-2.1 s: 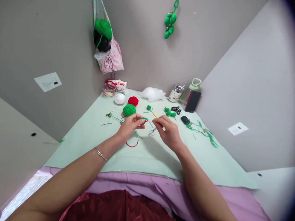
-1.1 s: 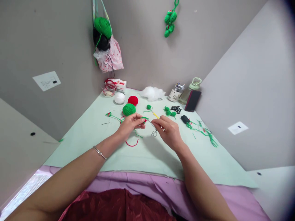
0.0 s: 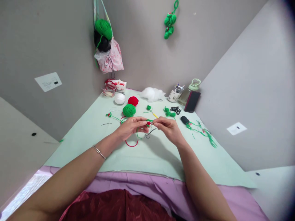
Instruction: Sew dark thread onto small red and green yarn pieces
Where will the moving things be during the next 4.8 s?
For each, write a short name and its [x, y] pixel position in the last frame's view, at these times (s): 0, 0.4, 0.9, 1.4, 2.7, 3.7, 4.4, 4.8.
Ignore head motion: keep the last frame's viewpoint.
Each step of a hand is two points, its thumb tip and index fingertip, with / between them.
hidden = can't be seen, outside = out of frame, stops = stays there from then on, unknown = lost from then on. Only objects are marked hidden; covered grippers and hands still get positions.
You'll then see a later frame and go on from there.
small red and green crochet piece: [149, 122] [149, 123] [148, 122] [147, 123] [140, 117] [142, 117] [146, 121] [146, 121]
needle with dark thread: [149, 133] [151, 132] [150, 132] [149, 133] [170, 146] [151, 141] [157, 142] [154, 141]
left hand: [149, 122]/[149, 124] [149, 123]/[149, 125] [148, 122]/[146, 120] [149, 123]/[147, 125] [141, 116]/[139, 116] [144, 118]/[142, 118] [147, 121]/[144, 120] [146, 120]/[143, 120]
right hand: [154, 124]/[152, 125] [155, 124]/[153, 125] [153, 123]/[152, 125] [149, 124]/[147, 123] [202, 103]/[189, 104] [144, 126]/[144, 132] [158, 118]/[154, 111] [151, 123]/[150, 126]

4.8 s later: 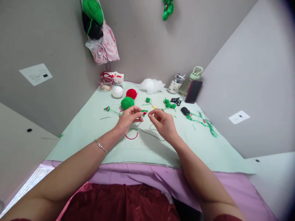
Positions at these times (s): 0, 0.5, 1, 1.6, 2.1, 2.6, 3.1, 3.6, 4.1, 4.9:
small red and green crochet piece: [144, 113] [145, 114] [145, 115] [149, 115] [150, 118] [147, 115] [149, 116] [147, 114] [149, 113] [146, 112]
needle with dark thread: [153, 133] [151, 132] [150, 132] [155, 131] [152, 120] [153, 124] [158, 120] [158, 122] [150, 125] [151, 122]
left hand: [145, 112]/[142, 112] [145, 113]/[142, 113] [147, 117]/[145, 116] [148, 117]/[147, 115] [149, 118]/[148, 117] [147, 115]/[145, 114] [148, 116]/[145, 115] [146, 113]/[144, 111] [149, 116]/[146, 115] [146, 114]/[143, 115]
right hand: [149, 115]/[149, 118] [150, 116]/[149, 119] [148, 117]/[148, 120] [156, 109]/[154, 115] [186, 99]/[186, 102] [166, 109]/[164, 106] [167, 113]/[165, 115] [158, 115]/[157, 106] [151, 114]/[150, 117] [155, 113]/[151, 115]

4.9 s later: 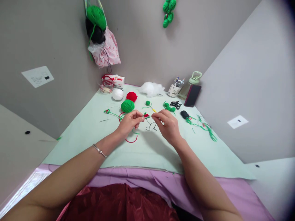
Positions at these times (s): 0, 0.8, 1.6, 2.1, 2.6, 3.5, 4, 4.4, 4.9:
small red and green crochet piece: [147, 115] [147, 117] [147, 117] [148, 117] [147, 115] [147, 124] stops
needle with dark thread: [151, 126] [151, 126] [148, 127] [151, 126] [149, 126] [149, 129] [176, 119] [155, 128] [160, 119]
left hand: [146, 118]/[143, 118] [147, 118]/[146, 119] [147, 118]/[147, 119] [147, 118]/[147, 118] [146, 117]/[145, 117] [149, 125]/[147, 124] [147, 124]/[146, 126] [148, 121]/[146, 124] [149, 124]/[147, 125]
right hand: [155, 116]/[151, 118] [154, 117]/[152, 119] [152, 117]/[152, 119] [153, 117]/[153, 119] [153, 118]/[151, 119] [155, 115]/[155, 117] [215, 102]/[217, 110] [156, 119]/[152, 117] [171, 109]/[171, 111]

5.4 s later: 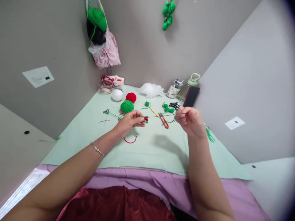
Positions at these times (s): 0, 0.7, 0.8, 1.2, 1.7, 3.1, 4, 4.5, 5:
needle with dark thread: [164, 117] [155, 130] [154, 129] [153, 128] [153, 128] [153, 127] [148, 125] [146, 126] [149, 128]
right hand: [185, 110]/[180, 115] [149, 119]/[150, 121] [148, 120]/[149, 122] [152, 116]/[150, 120] [148, 120]/[149, 123] [154, 115]/[153, 117] [150, 120]/[145, 121] [149, 122]/[145, 123] [149, 122]/[146, 123]

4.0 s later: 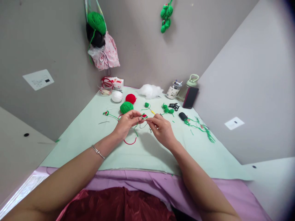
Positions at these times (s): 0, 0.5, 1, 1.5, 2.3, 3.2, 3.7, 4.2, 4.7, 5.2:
small red and green crochet piece: [144, 117] [144, 117] [145, 120] [146, 120] [145, 120] [142, 123] [138, 119] [136, 115] [143, 119] [144, 121]
needle with dark thread: [147, 126] [145, 127] [148, 129] [148, 128] [146, 128] [144, 130] [169, 111] [159, 119] [149, 127] [149, 128]
left hand: [143, 118]/[140, 116] [144, 119]/[142, 118] [144, 120]/[144, 119] [143, 116]/[143, 115] [144, 119]/[143, 118] [146, 121]/[141, 122] [140, 117]/[136, 117] [138, 113]/[134, 113] [144, 119]/[142, 118] [146, 120]/[143, 119]
right hand: [149, 121]/[144, 122] [148, 123]/[144, 124] [148, 123]/[146, 124] [150, 122]/[148, 123] [149, 121]/[146, 121] [147, 122]/[145, 121] [207, 103]/[207, 105] unknown

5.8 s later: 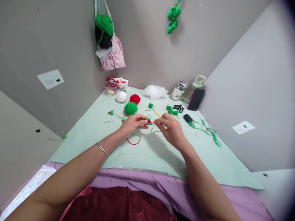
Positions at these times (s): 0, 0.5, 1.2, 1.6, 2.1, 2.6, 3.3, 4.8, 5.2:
small red and green crochet piece: [149, 122] [152, 124] [150, 121] [147, 121] [143, 118] [147, 119] [146, 118] stops
orange thread snips: [166, 122] [166, 122] [166, 122] [166, 122] [166, 122] [166, 122] [166, 120] [154, 120] [154, 120]
left hand: [151, 121]/[150, 121] [152, 123]/[152, 123] [151, 122]/[149, 120] [151, 123]/[147, 122] [145, 118]/[141, 117] [148, 119]/[145, 117] stops
right hand: [157, 122]/[153, 125] [156, 124]/[154, 126] [154, 123]/[151, 122] [150, 125]/[147, 125] unknown

